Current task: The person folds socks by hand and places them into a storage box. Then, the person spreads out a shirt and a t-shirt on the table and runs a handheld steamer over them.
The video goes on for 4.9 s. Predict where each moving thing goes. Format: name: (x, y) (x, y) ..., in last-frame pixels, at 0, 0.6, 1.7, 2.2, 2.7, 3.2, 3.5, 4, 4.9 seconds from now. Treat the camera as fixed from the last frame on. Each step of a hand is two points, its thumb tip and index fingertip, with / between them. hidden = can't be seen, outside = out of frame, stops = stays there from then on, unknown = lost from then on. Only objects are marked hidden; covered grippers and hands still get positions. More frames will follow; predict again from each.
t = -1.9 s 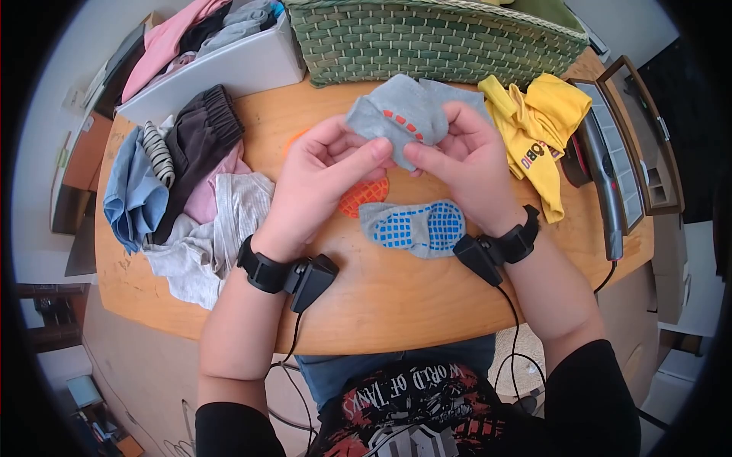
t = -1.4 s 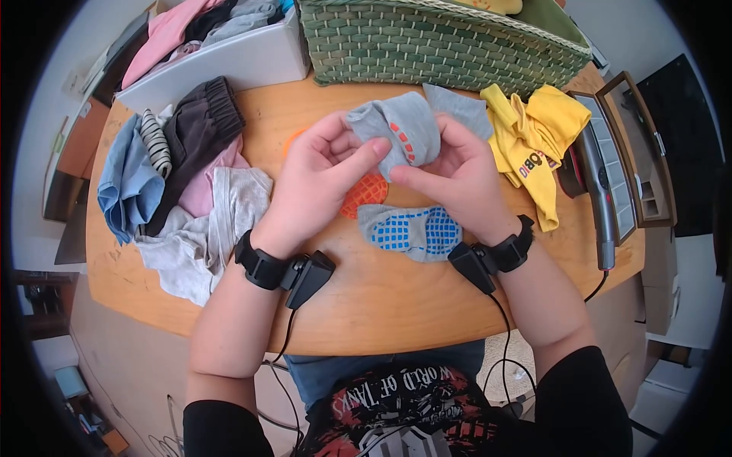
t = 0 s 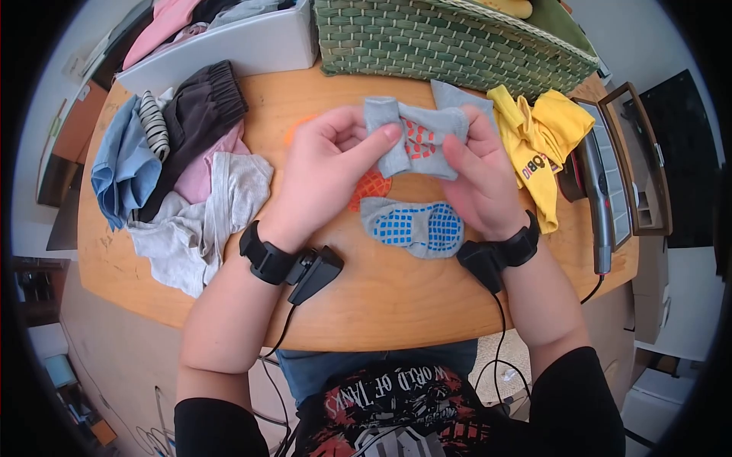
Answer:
gray sock with red grips: (415, 138) (415, 135) (404, 153) (405, 155) (413, 156) (410, 158) (410, 160) (410, 177) (394, 136)
left hand: (393, 131)/(394, 127) (403, 140)/(410, 128) (396, 146)/(390, 125) (396, 156)/(395, 135) (401, 154)/(412, 145) (408, 168)/(420, 152) (390, 132)/(399, 155) (396, 155)/(400, 176) (372, 117)/(370, 99)
right hand: (444, 142)/(432, 118) (417, 159)/(422, 95) (400, 196)/(402, 108) (400, 200)/(403, 108) (401, 201)/(406, 115) (401, 202)/(405, 117) (402, 202)/(407, 113) (402, 221)/(398, 128) (415, 173)/(420, 152)

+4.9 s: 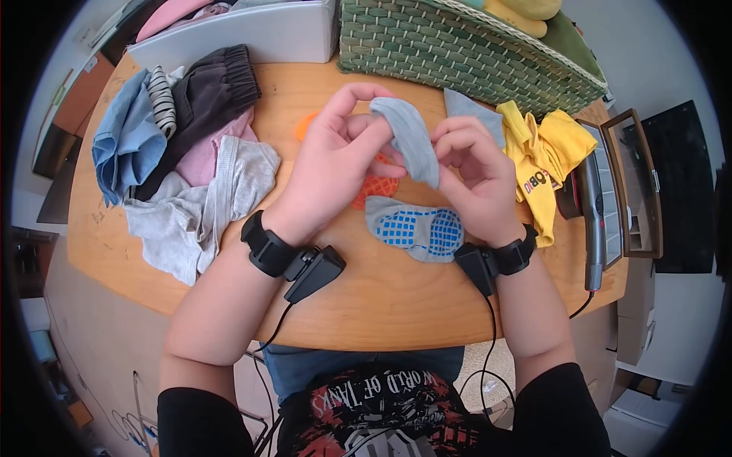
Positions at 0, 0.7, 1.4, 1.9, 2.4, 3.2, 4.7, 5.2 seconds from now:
gray sock with red grips: (411, 138) (418, 147) (421, 145) (417, 145) (416, 142) (399, 148) (397, 160) (410, 135)
left hand: (392, 118)/(390, 100) (403, 150)/(406, 138) (395, 133)/(401, 134) (399, 158)/(406, 133) (406, 157)/(412, 118) (408, 169)/(417, 131) (402, 188)/(409, 158) (401, 153)/(406, 119)
right hand: (426, 177)/(434, 157) (436, 165)/(437, 127) (429, 169)/(431, 120) (435, 160)/(435, 127) (437, 157)/(441, 120) (439, 158)/(445, 132) (441, 160)/(440, 151) (431, 159)/(441, 129)

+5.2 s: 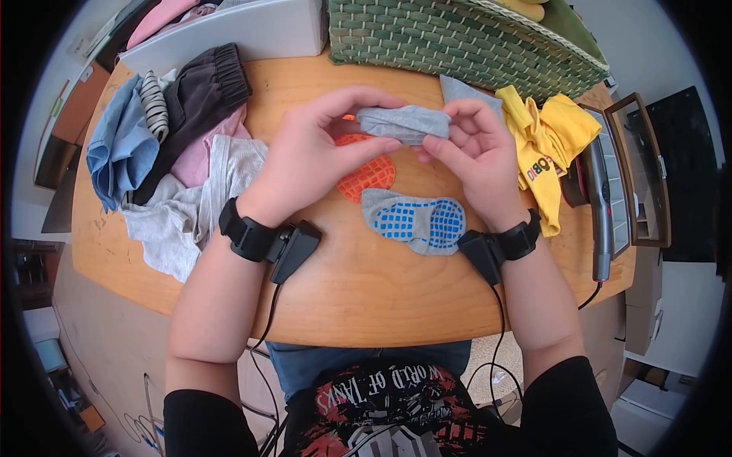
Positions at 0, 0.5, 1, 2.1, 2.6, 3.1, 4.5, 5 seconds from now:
gray sock with red grips: (403, 123) (411, 133) (435, 140) (442, 141) (439, 141) (420, 139) (409, 130) (407, 141)
left hand: (395, 142)/(398, 107) (397, 143)/(393, 113) (395, 143)/(394, 131) (396, 150)/(390, 139) (389, 141)/(385, 140) (393, 140)/(392, 133) (385, 127)/(392, 119) (396, 146)/(399, 125)
right hand: (427, 147)/(436, 115) (429, 140)/(435, 119) (419, 152)/(423, 118) (420, 149)/(427, 129) (425, 146)/(431, 126) (425, 144)/(426, 121) (438, 135)/(436, 103) (429, 142)/(425, 121)

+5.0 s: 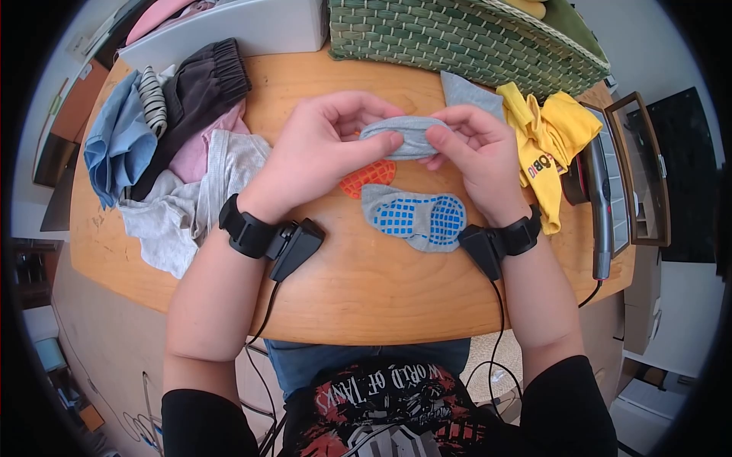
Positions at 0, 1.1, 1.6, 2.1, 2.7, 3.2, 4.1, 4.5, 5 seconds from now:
gray sock with red grips: (408, 136) (399, 147) (401, 140) (409, 119) (415, 118) (393, 127) (389, 141) (388, 134) (389, 126)
left hand: (397, 141)/(400, 120) (396, 143)/(398, 130) (396, 137)/(400, 122) (397, 147)/(402, 103) (392, 137)/(398, 98) (404, 151)/(411, 111) (401, 167)/(411, 136) (398, 160)/(403, 131) (387, 146)/(396, 119)
right hand: (430, 138)/(426, 116) (424, 146)/(420, 122) (437, 132)/(422, 112) (433, 133)/(433, 100) (435, 131)/(436, 99) (427, 148)/(439, 106) (435, 135)/(432, 128) stops

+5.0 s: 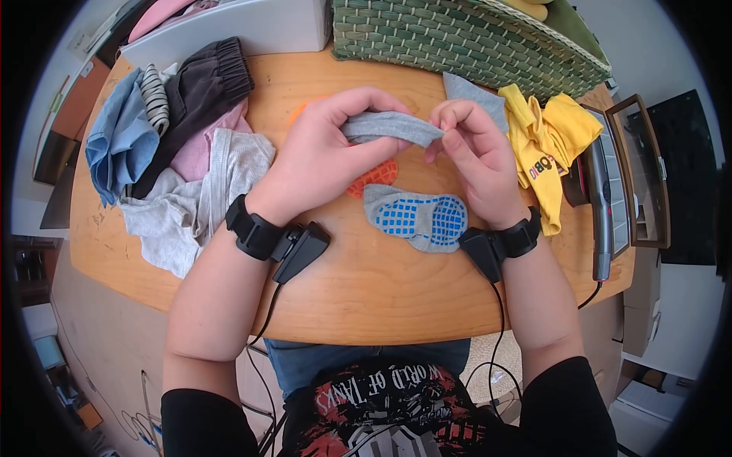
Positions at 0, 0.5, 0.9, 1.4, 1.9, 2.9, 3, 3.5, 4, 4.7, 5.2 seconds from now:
gray sock with red grips: (392, 127) (395, 130) (411, 125) (414, 129) (434, 121) (443, 143) (444, 143) (440, 140) (415, 130) (407, 122) (399, 111)
left hand: (390, 147)/(399, 119) (403, 153)/(410, 118) (395, 131)/(403, 101) (389, 123)/(396, 101) (389, 129)/(387, 127) (403, 148)/(402, 144) (403, 150)/(402, 146) (403, 150)/(403, 136) (388, 125)/(386, 118) (391, 138)/(396, 108) (384, 123)/(398, 88)
right hand: (445, 133)/(441, 128) (429, 150)/(427, 118) (433, 135)/(433, 105) (440, 138)/(439, 109) (443, 130)/(447, 99) (418, 149)/(428, 129) (418, 147)/(429, 129) (420, 145)/(428, 127) (439, 126)/(437, 103) (440, 129)/(435, 105) (445, 112)/(428, 108)

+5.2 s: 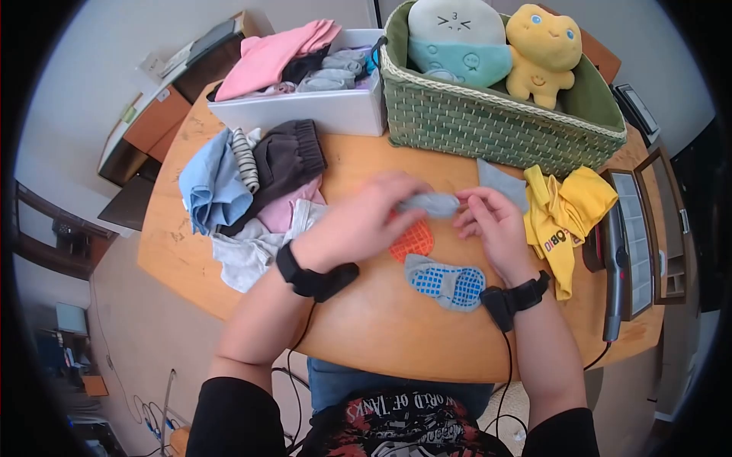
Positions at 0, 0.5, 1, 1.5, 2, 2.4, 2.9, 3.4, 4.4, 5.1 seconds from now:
gray sock with red grips: (429, 206) (343, 15) hidden hidden hidden hidden hidden hidden hidden hidden
gray sock with blue grips: (445, 283) (445, 283) (445, 283) (445, 283) (445, 283) (445, 283) (445, 283) (440, 238) (437, 232) (432, 224)
left hand: (418, 214)/(429, 188) (339, 15)/(335, 16) (348, 42)/(356, 36) (343, 45)/(362, 39) (345, 48)/(367, 40) (335, 41)/(339, 26) (418, 273)/(417, 259) (404, 216)/(410, 228) (389, 207)/(400, 218) (375, 200)/(403, 182)
right hand: (468, 201)/(457, 196) (467, 201)/(458, 200) (463, 204)/(455, 205) (461, 206)/(453, 208) (462, 207)/(454, 212) (465, 204)/(456, 209) (465, 209)/(455, 212) (463, 224)/(462, 215) (471, 232)/(481, 224) (480, 252)/(462, 219)

